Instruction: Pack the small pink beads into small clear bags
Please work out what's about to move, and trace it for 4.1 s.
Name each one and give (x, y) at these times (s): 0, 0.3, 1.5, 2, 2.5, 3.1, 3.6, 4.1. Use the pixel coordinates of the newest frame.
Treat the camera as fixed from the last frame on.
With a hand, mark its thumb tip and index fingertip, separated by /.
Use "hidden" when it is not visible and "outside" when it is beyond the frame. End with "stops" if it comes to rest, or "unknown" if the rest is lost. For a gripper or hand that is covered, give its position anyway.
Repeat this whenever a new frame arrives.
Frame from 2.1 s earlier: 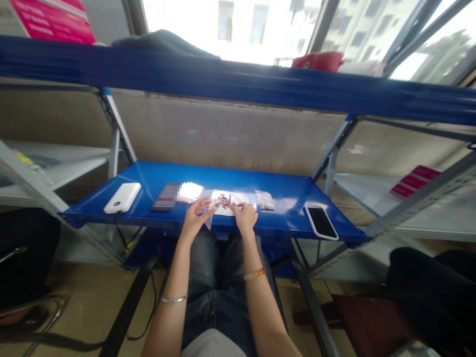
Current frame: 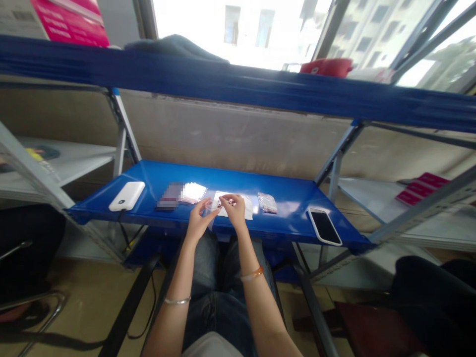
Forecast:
small clear zip bag: (210, 214) (212, 215) (209, 214) (209, 214) (209, 215) (217, 210) (218, 213) (223, 214)
left hand: (219, 209)/(212, 199) (221, 209)/(215, 199) (217, 209)/(210, 199) (217, 208)/(210, 199) (218, 209)/(211, 199) (225, 212)/(218, 200) (226, 211)/(219, 200) (234, 219)/(224, 199)
right hand: (221, 198)/(221, 199) (215, 199)/(215, 200) (220, 206)/(221, 205) (221, 206)/(223, 205) (224, 205)/(227, 207) (227, 197)/(229, 199) (222, 204)/(221, 203) (229, 213)/(227, 214)

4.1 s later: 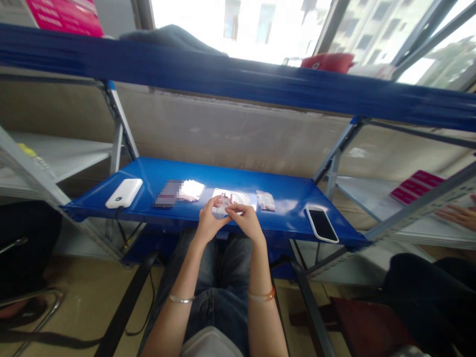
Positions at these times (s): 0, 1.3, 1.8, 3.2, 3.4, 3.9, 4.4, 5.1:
small clear zip bag: (221, 211) (223, 213) (226, 215) (229, 216) (234, 218) (265, 201) stops
left hand: (232, 216)/(222, 197) (216, 201)/(215, 202) (224, 204)/(223, 206) (225, 203)/(230, 204) (228, 202)/(232, 202) (267, 204)/(264, 195) (226, 191)/(229, 185) (192, 196)/(191, 187)
right hand: (227, 210)/(225, 211) (233, 204)/(231, 204) (233, 205)/(230, 208) (233, 204)/(229, 207) (239, 202)/(234, 209) (275, 193)/(272, 193) (274, 197)/(276, 195) (252, 203)/(249, 198)

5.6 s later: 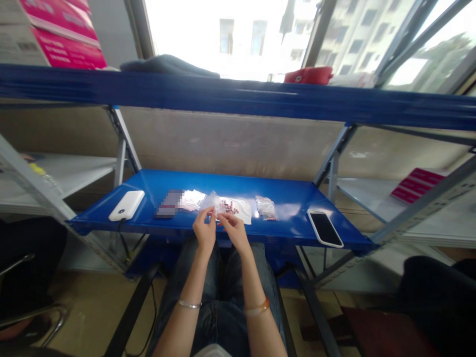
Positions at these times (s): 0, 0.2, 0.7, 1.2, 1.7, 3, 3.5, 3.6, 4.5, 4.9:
small clear zip bag: (210, 203) (219, 203) (229, 219) (228, 220) (231, 223) (223, 226) (211, 220) (209, 220) (210, 219) (206, 221)
left hand: (213, 211)/(214, 208) (221, 213)/(222, 208) (230, 215)/(232, 212) (227, 215)/(230, 216) (231, 217)/(232, 226) (225, 232)/(232, 215) (220, 227)/(213, 211) (217, 225)/(208, 211) (220, 221)/(211, 211) (214, 214)/(208, 207)
right hand: (220, 217)/(217, 216) (225, 215)/(224, 217) (234, 212)/(230, 215) (232, 216)/(228, 218) (233, 216)/(233, 225) (226, 229)/(226, 216) (227, 212)/(226, 209) (222, 214)/(222, 212) (214, 210)/(214, 210) (219, 210)/(219, 211)

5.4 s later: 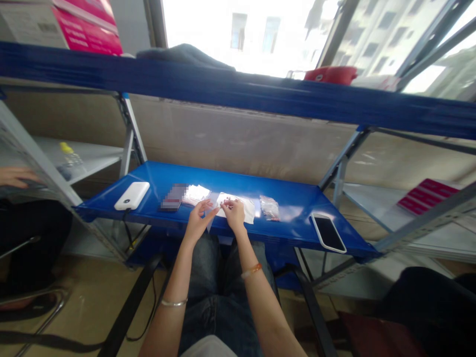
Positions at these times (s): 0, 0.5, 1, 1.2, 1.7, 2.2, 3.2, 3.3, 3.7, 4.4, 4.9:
right hand: (223, 204)/(223, 206) (218, 199)/(218, 202) (222, 204)/(220, 204) (221, 205)/(220, 206) (219, 198)/(221, 200) (225, 196)/(224, 201) (222, 207)/(221, 207) (220, 206)/(219, 206) (218, 198)/(219, 198) (223, 215)/(224, 213) (224, 218)/(226, 216)

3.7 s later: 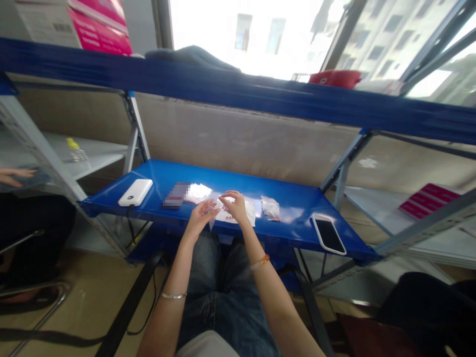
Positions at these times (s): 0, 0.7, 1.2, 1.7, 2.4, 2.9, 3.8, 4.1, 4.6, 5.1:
right hand: (220, 197)/(221, 198) (224, 214)/(225, 213) (226, 217)/(227, 215) (227, 205)/(228, 206) (227, 199)/(226, 199) (230, 212)/(231, 213) (229, 216)/(230, 216) (229, 215)/(229, 215) (222, 199)/(221, 199) (229, 211)/(230, 211)

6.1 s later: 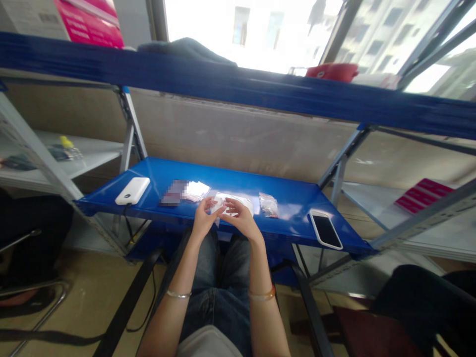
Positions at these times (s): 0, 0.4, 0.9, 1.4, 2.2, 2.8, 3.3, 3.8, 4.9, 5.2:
small clear zip bag: (218, 208) (220, 216) (222, 216) (228, 215) (231, 214) (231, 217) (231, 217) (232, 217) stops
left hand: (224, 207)/(215, 198) (226, 207)/(216, 201) (229, 209)/(218, 200) (221, 203)/(219, 204) (226, 206)/(224, 207) (228, 206)/(229, 208) (229, 209)/(228, 209) (232, 209)/(232, 208) stops
right hand: (220, 214)/(224, 199) (221, 219)/(222, 207) (221, 219)/(223, 207) (239, 207)/(235, 206) (242, 207)/(240, 209) (238, 208)/(236, 209) stops

